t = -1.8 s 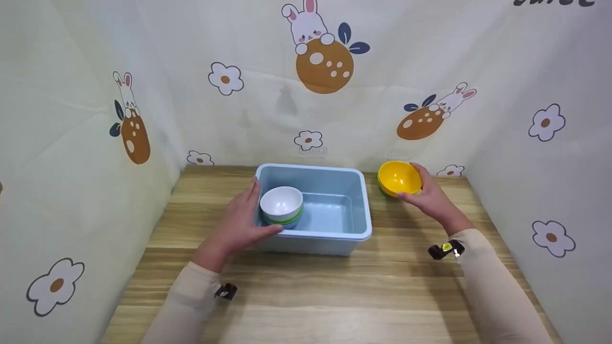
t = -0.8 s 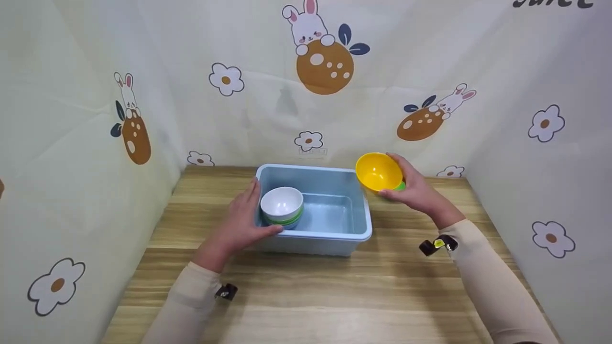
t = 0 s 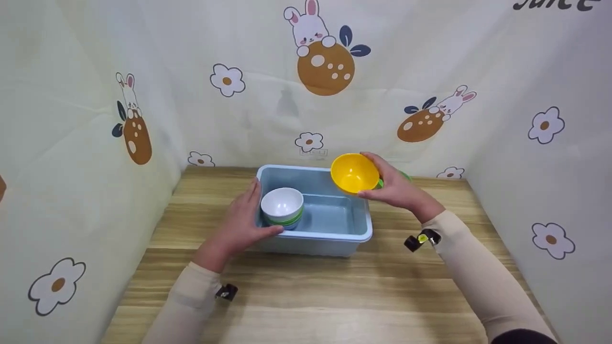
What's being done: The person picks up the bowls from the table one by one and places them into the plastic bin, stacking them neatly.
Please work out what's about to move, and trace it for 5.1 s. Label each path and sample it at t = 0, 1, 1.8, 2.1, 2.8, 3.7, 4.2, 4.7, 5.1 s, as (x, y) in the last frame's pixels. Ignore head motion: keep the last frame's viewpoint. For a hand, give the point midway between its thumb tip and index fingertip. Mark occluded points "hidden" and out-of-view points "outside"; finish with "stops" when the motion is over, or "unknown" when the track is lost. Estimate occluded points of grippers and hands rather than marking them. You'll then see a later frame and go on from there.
yellow plastic bowl: (355, 174) (315, 178) (293, 178) (287, 181) (282, 188) (281, 198) stops
right hand: (354, 176) (314, 178) (292, 179) (286, 181) (282, 187) (280, 199) (280, 202) (288, 195) (320, 173)

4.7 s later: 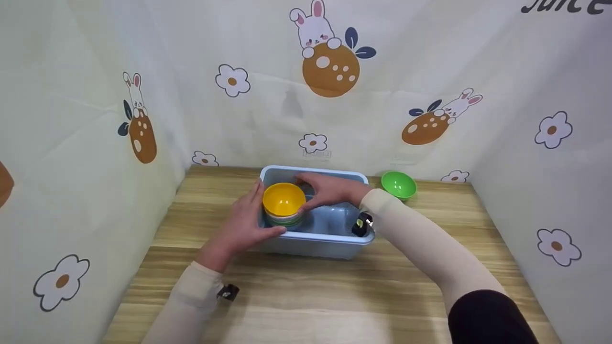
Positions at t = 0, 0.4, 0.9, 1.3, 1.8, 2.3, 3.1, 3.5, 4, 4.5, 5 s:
right hand: (291, 196) (324, 175) (384, 176) (404, 185) (406, 190) (406, 191) (398, 186) (396, 186) (396, 186) (399, 188) (396, 192)

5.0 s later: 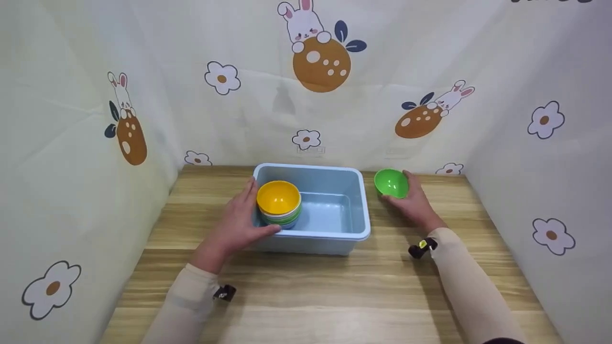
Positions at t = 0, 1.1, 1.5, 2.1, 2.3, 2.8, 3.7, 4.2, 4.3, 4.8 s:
green plastic bowl: (391, 184) (389, 179) (386, 178) (378, 174) (374, 173) (357, 171) (332, 172) (320, 172) (318, 172) (308, 172)
right hand: (391, 186) (386, 181) (383, 179) (373, 176) (369, 176) (352, 175) (328, 175) (317, 174) (315, 174) (304, 174)

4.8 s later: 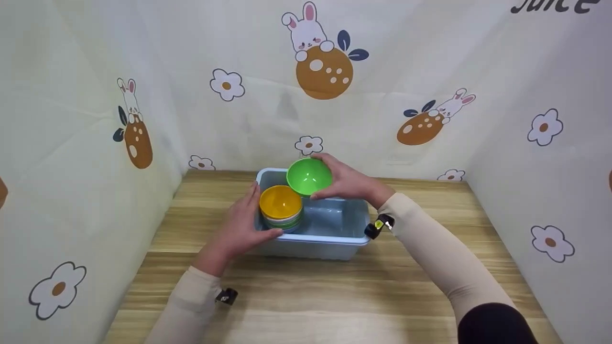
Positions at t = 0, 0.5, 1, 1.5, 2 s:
green plastic bowl: (310, 178) (299, 182) (291, 184) (283, 192) (281, 195)
right hand: (306, 179) (296, 184) (287, 186) (281, 192) (278, 197)

